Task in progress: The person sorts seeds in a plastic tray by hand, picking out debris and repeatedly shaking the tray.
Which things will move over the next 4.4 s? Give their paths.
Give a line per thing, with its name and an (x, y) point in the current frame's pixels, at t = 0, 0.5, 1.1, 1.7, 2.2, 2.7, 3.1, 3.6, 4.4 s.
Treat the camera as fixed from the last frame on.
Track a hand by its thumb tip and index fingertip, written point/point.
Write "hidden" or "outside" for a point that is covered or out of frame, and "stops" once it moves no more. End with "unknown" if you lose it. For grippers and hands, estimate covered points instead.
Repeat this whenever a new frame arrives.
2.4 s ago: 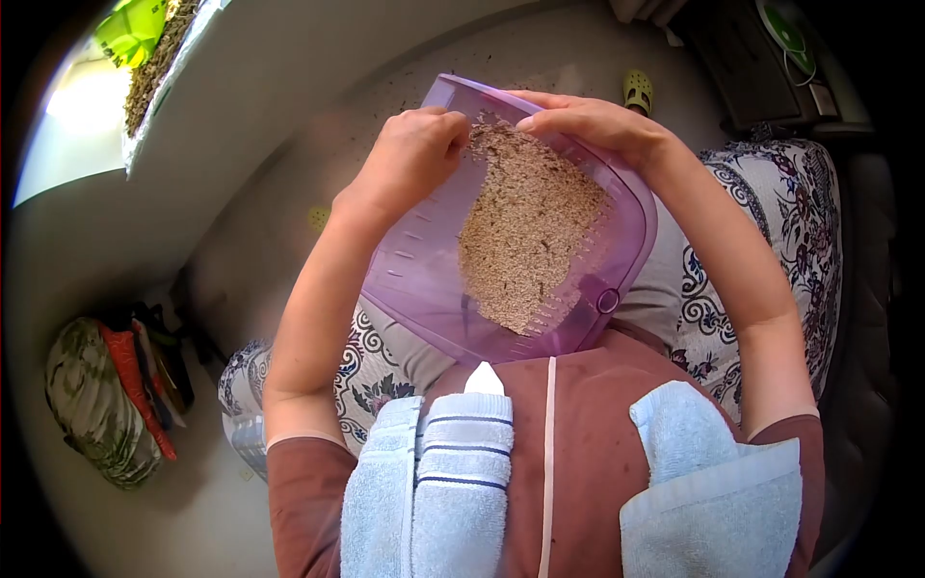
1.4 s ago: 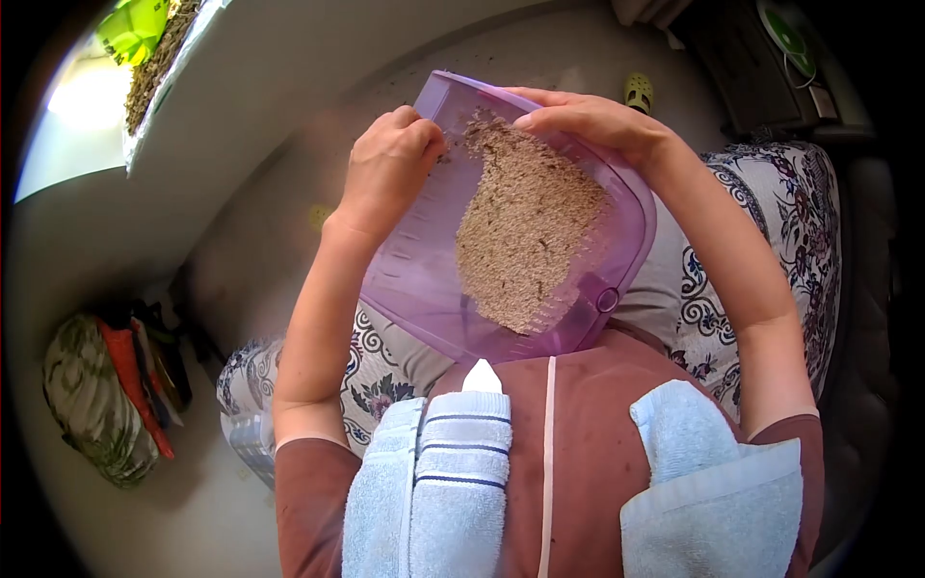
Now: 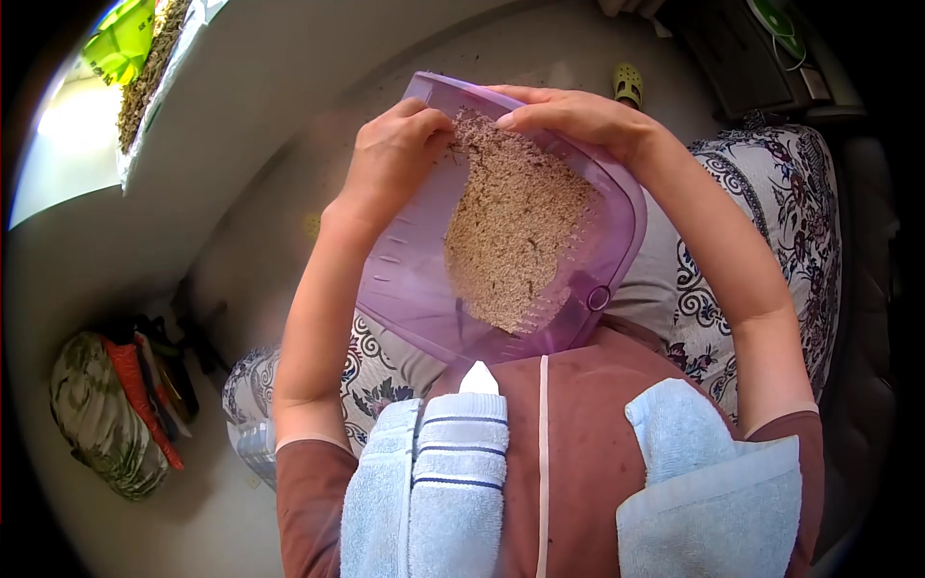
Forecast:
purple plastic tray of seeds: (493, 227) (487, 227) (483, 227) (482, 230) (481, 228) (481, 227) (480, 227) (485, 224) (491, 189)
left hand: (446, 134)/(447, 125) (422, 133)/(422, 119) (410, 132)/(412, 117) (421, 137)/(421, 134) (345, 104)/(346, 94) (425, 136)/(429, 125) (421, 137)/(418, 136) (317, 112)/(315, 93) (373, 193)/(415, 178)
right hand: (500, 126)/(473, 105) (494, 125)/(469, 104) (490, 128)/(464, 107) (490, 132)/(464, 110) (493, 130)/(467, 110) (488, 126)/(464, 105) (489, 127)/(464, 107) (503, 127)/(476, 104) (574, 119)/(553, 95)

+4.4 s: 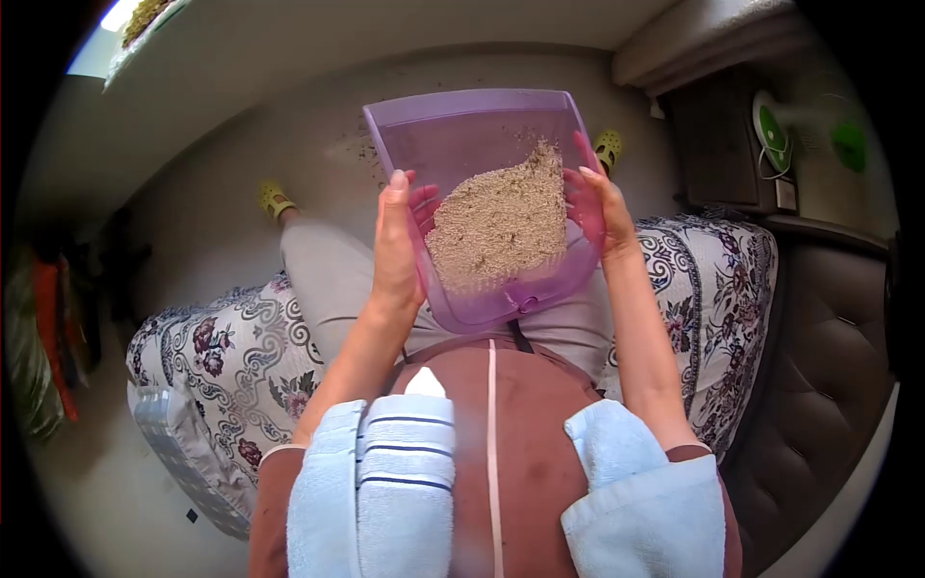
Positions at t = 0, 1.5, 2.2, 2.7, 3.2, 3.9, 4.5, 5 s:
purple plastic tray of seeds: (487, 210) (450, 221) (422, 221) (449, 221) (464, 218) (426, 219) (465, 212) (434, 219)
left hand: (382, 176)/(416, 175) (347, 196)/(383, 200) (316, 200)/(359, 202) (347, 198)/(382, 202) (367, 209)/(397, 202) (316, 203)/(356, 202) (374, 209)/(400, 208) (323, 221)/(359, 218)
right hand: (581, 172)/(564, 145) (535, 176)/(530, 152) (507, 186)/(509, 154) (535, 170)/(531, 150) (551, 166)/(533, 145) (511, 169)/(505, 146) (554, 152)/(539, 132) (504, 153)/(491, 136)

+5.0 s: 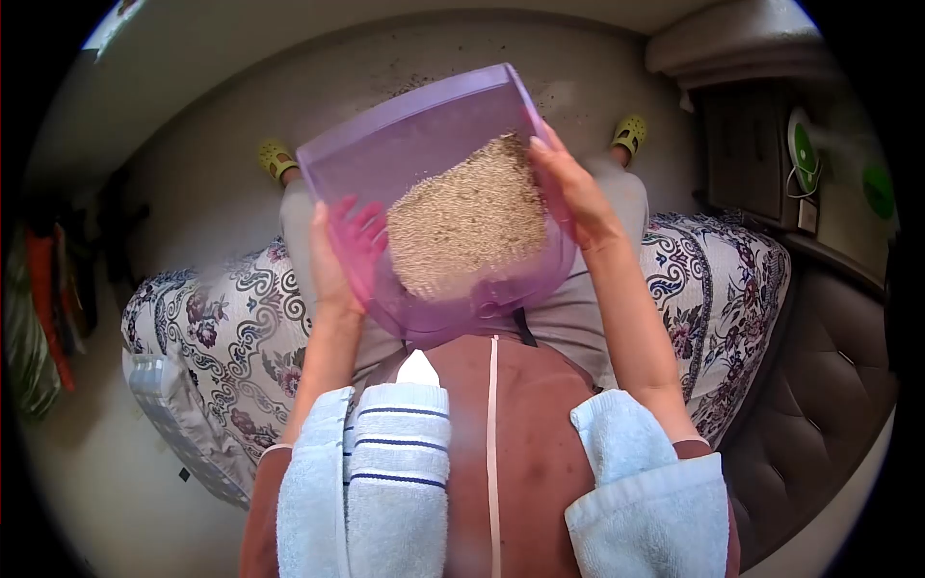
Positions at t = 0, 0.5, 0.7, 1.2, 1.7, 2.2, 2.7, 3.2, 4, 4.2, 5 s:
purple plastic tray of seeds: (447, 205) (510, 208) (533, 233) (537, 288) (533, 290) (532, 286) (529, 284) (528, 285) (523, 281) stops
left hand: (321, 201)/(362, 196) (375, 246)/(418, 228) (362, 234)/(353, 198) (552, 206)/(571, 177) (539, 185)/(553, 169) (525, 163)/(542, 155) (484, 154)/(507, 149) (503, 185)/(513, 175) (470, 142)/(494, 129) (457, 149)/(487, 125) (464, 140)/(475, 132)
right hand: (533, 140)/(518, 117) (591, 116)/(561, 93) (602, 135)/(568, 106) (586, 181)/(547, 132) (578, 180)/(539, 131) (574, 178)/(534, 131) (575, 177)/(534, 132) (572, 175)/(532, 134) (563, 171)/(523, 132) stops

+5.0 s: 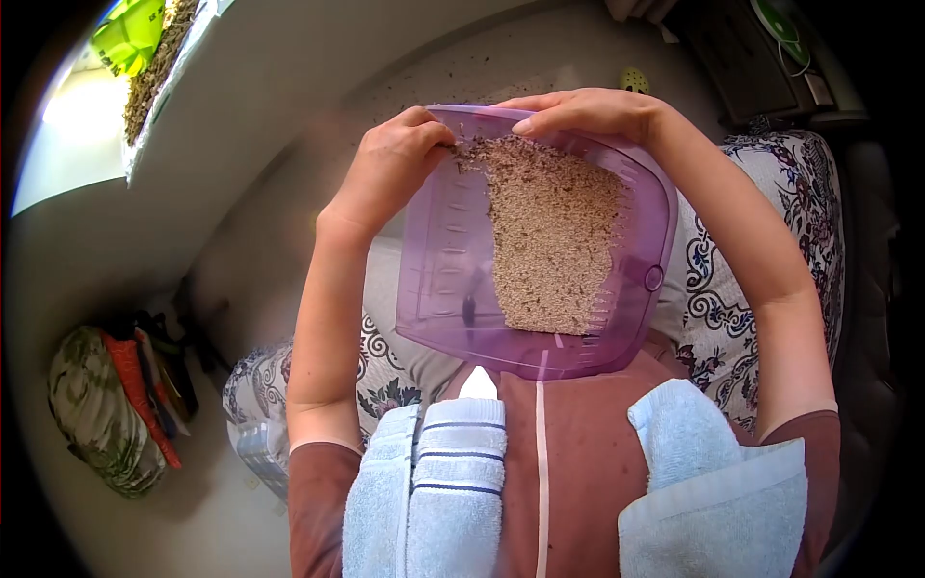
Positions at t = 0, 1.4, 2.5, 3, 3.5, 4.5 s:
left hand: (443, 147)/(449, 137) (426, 140)/(423, 128) (470, 148)/(472, 136) (479, 150)/(478, 137) (442, 156)/(442, 141) (441, 165)/(444, 148)

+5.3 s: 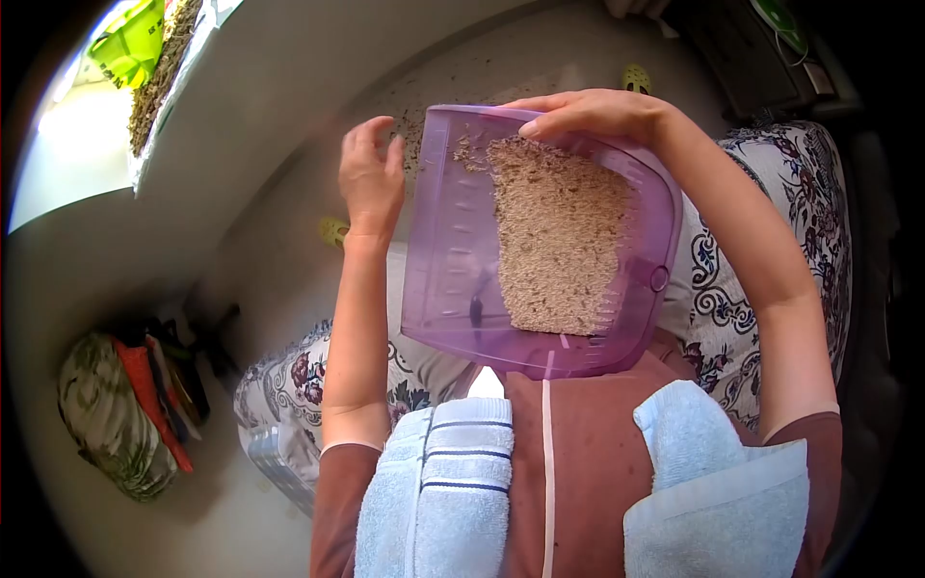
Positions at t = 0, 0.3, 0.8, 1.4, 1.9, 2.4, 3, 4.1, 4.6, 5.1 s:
purple plastic tray of seeds: (539, 241) (540, 243) (541, 244) (541, 243) (539, 244) (538, 244) (542, 244) (455, 204) (489, 200) (501, 199)
left hand: (401, 139)/(392, 128) (454, 133)/(445, 123) (404, 132)/(393, 116) (450, 120)/(435, 109) (459, 123)/(428, 98) (430, 155)/(426, 153) (440, 147)/(435, 143) (343, 218)/(392, 204) (380, 217)/(423, 202) (397, 215)/(437, 198)
right hand: (526, 140)/(497, 126) (525, 142)/(498, 128) (524, 136)/(492, 121) (525, 136)/(492, 121) (521, 137)/(490, 120) (523, 139)/(491, 122) (530, 138)/(497, 121) (516, 140)/(514, 102) (557, 130)/(548, 105) (566, 124)/(549, 106)

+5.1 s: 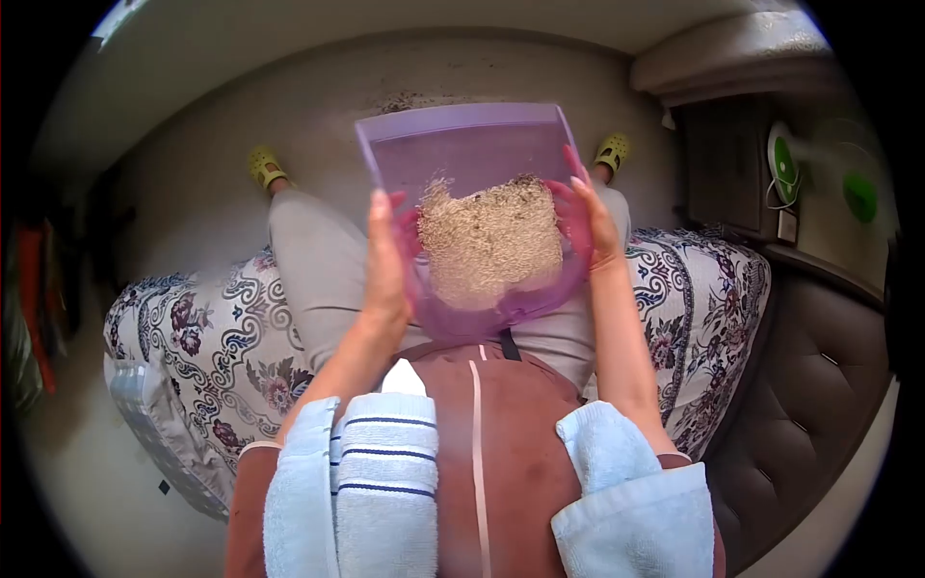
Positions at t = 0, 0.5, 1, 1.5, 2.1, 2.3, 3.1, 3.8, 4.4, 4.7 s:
purple plastic tray of seeds: (478, 220) (459, 223) (446, 220) (431, 226) (497, 217) (515, 254) (516, 271) (510, 275) stops
left hand: (373, 193)/(413, 188) (341, 201)/(386, 200) (329, 198)/(375, 203) (303, 203)/(352, 207) (355, 253)/(386, 236) (380, 234)/(388, 211) (516, 176)/(535, 169) (504, 204)/(517, 195) (488, 191)/(498, 182) (466, 166)/(474, 149)
right hand: (573, 181)/(560, 151) (557, 178)/(548, 148) (539, 188)/(536, 158) (533, 168)/(523, 141) (584, 142)/(555, 114) (576, 170)/(544, 136) (561, 175)/(524, 139) (549, 177)/(516, 143) (549, 173)/(511, 141) (547, 173)/(509, 141)

